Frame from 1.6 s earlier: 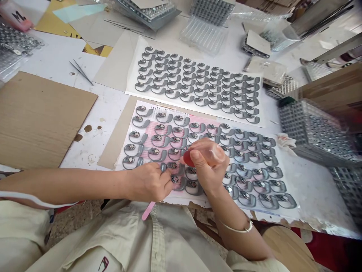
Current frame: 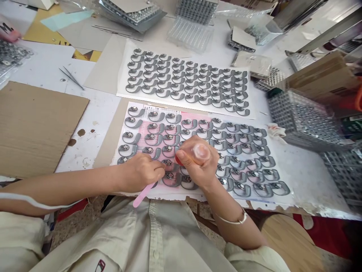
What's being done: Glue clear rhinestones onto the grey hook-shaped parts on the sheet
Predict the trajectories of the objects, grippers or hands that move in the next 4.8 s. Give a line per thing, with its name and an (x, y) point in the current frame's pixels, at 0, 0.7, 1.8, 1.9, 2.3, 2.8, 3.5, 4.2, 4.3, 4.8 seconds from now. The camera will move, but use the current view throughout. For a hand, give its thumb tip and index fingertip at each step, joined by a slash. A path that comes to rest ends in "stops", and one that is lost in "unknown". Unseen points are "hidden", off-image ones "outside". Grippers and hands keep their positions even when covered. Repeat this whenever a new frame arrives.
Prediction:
squeeze bottle of red glue: (192, 155) (192, 157) (190, 158) (190, 158) (189, 158) (190, 157) (285, 163) (208, 161) (206, 160) (202, 160)
pink stick tool: (145, 193) (145, 182) (144, 168) (145, 168) (144, 169) (143, 169) (132, 193) (152, 197) (152, 199) (152, 200)
left hand: (160, 171)/(156, 175) (161, 171)/(160, 172) (160, 167)/(159, 170) (160, 167)/(159, 169) (161, 166)/(160, 170) (161, 166)/(160, 169) (154, 175)/(157, 176) (165, 174)/(167, 177) stops
right hand: (177, 150)/(182, 158) (176, 153)/(181, 159) (175, 154)/(179, 160) (175, 154)/(179, 160) (174, 153)/(178, 158) (176, 154)/(180, 160) (330, 156)/(270, 154) (196, 157)/(198, 155) (193, 156)/(196, 154) (190, 155)/(192, 155)

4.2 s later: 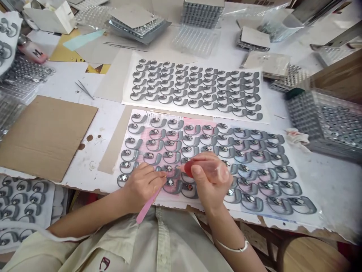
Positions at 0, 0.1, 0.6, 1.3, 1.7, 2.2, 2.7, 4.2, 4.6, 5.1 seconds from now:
squeeze bottle of red glue: (205, 169) (203, 168) (200, 168) (199, 169) (229, 168) (230, 175) (216, 181) (187, 177) (187, 177) (193, 181)
pink stick tool: (149, 202) (149, 204) (148, 205) (149, 206) (147, 202) (141, 232) (147, 230) (155, 240) stops
left hand: (163, 180)/(166, 183) (164, 181)/(166, 183) (164, 179)/(165, 183) (163, 181)/(164, 183) (159, 179)/(163, 182) (158, 201)/(161, 204) (160, 198)/(164, 201) (166, 202)/(165, 203) stops
right hand: (192, 164)/(195, 162) (190, 164)/(193, 161) (187, 163)/(190, 162) (186, 163)/(188, 163) (230, 162)/(223, 155) (233, 174)/(221, 160) (214, 176)/(208, 171) (174, 172)/(176, 178) (174, 171)/(177, 179) (179, 174)/(181, 180)

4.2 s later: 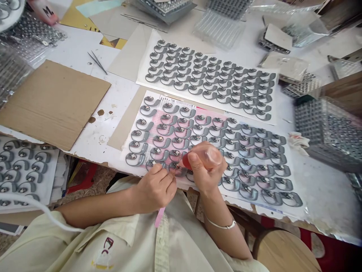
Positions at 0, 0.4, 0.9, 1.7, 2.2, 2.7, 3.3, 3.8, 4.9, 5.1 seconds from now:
squeeze bottle of red glue: (201, 158) (202, 158) (208, 161) (205, 162) (207, 164) (209, 167) (209, 169) (219, 178) (212, 178) (212, 177)
pink stick tool: (162, 211) (161, 212) (161, 211) (162, 211) (161, 210) (160, 209) (160, 208) (158, 197) (157, 192) (156, 190)
left hand: (175, 180)/(173, 182) (174, 180)/(173, 182) (174, 180)/(174, 182) (174, 180)/(173, 182) (174, 180)/(174, 181) (174, 180)/(174, 181) (175, 179)/(174, 182) (172, 176)/(170, 182) stops
right hand: (189, 152)/(190, 159) (189, 151)/(190, 159) (195, 154)/(196, 160) (192, 155)/(193, 161) (193, 156)/(196, 163) (194, 158)/(198, 166) (193, 161)/(198, 167) (208, 171)/(210, 169) (199, 171)/(202, 171) (200, 172)/(201, 171)

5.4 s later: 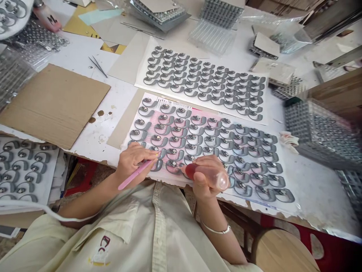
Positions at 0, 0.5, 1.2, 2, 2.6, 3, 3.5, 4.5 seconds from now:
squeeze bottle of red glue: (205, 175) (203, 176) (201, 176) (263, 184) (264, 185) (267, 180) (220, 179) (263, 161)
pink stick tool: (136, 173) (132, 170) (129, 170) (140, 190) (157, 197) (156, 196) (155, 196) (172, 203)
left hand: (158, 159)/(157, 160) (152, 156)/(151, 156) (150, 155)/(148, 154) (161, 171)/(162, 173) (169, 175)/(172, 179) (167, 176)/(172, 180) (168, 178)/(171, 180) (186, 181)/(190, 183)
right hand: (194, 172)/(195, 169) (192, 174)/(193, 169) (188, 173)/(191, 167) (284, 185)/(256, 172) (287, 187)/(257, 174) (294, 184)/(256, 169) (241, 170)/(210, 170) (283, 156)/(253, 147)

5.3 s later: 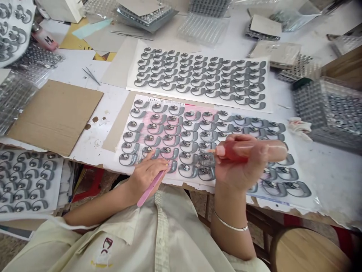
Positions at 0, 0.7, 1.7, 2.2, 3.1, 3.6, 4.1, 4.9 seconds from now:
squeeze bottle of red glue: (249, 151) (243, 154) (209, 158) (209, 157) (214, 160) (212, 160) (213, 160) (215, 162)
pink stick tool: (152, 187) (169, 199) (171, 212) stops
left hand: (166, 170)/(170, 169) (181, 177)/(185, 180) (185, 180)/(183, 184) (185, 180)/(183, 185) (184, 181)/(181, 185) (184, 180)/(182, 184) stops
right hand: (265, 145)/(238, 140) (248, 149)/(235, 146) (194, 153)/(197, 157) (194, 153)/(196, 158) (202, 154)/(203, 157) (200, 154)/(202, 157) (200, 155)/(202, 157) (202, 156)/(203, 162)

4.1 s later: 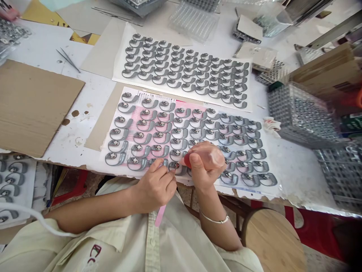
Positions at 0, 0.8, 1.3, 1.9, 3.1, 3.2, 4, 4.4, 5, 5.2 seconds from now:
squeeze bottle of red glue: (203, 158) (206, 159) (207, 160) (208, 164) (213, 172) (213, 173) (210, 175) stops
pink stick tool: (162, 210) (162, 210) (161, 210) (160, 207) (157, 184) (156, 183) (157, 176) stops
left hand: (174, 178)/(173, 181) (174, 177)/(174, 180) (175, 178)/(175, 180) (173, 177)/(171, 183) (172, 170)/(173, 176) (171, 170)/(173, 176) (174, 168)/(170, 176) stops
right hand: (191, 153)/(193, 155) (193, 153)/(194, 159) (192, 155)/(195, 159) (190, 157)/(194, 163) (201, 166)/(204, 162) (200, 166)/(204, 163) (197, 169)/(200, 165) (193, 169)/(197, 165) stops

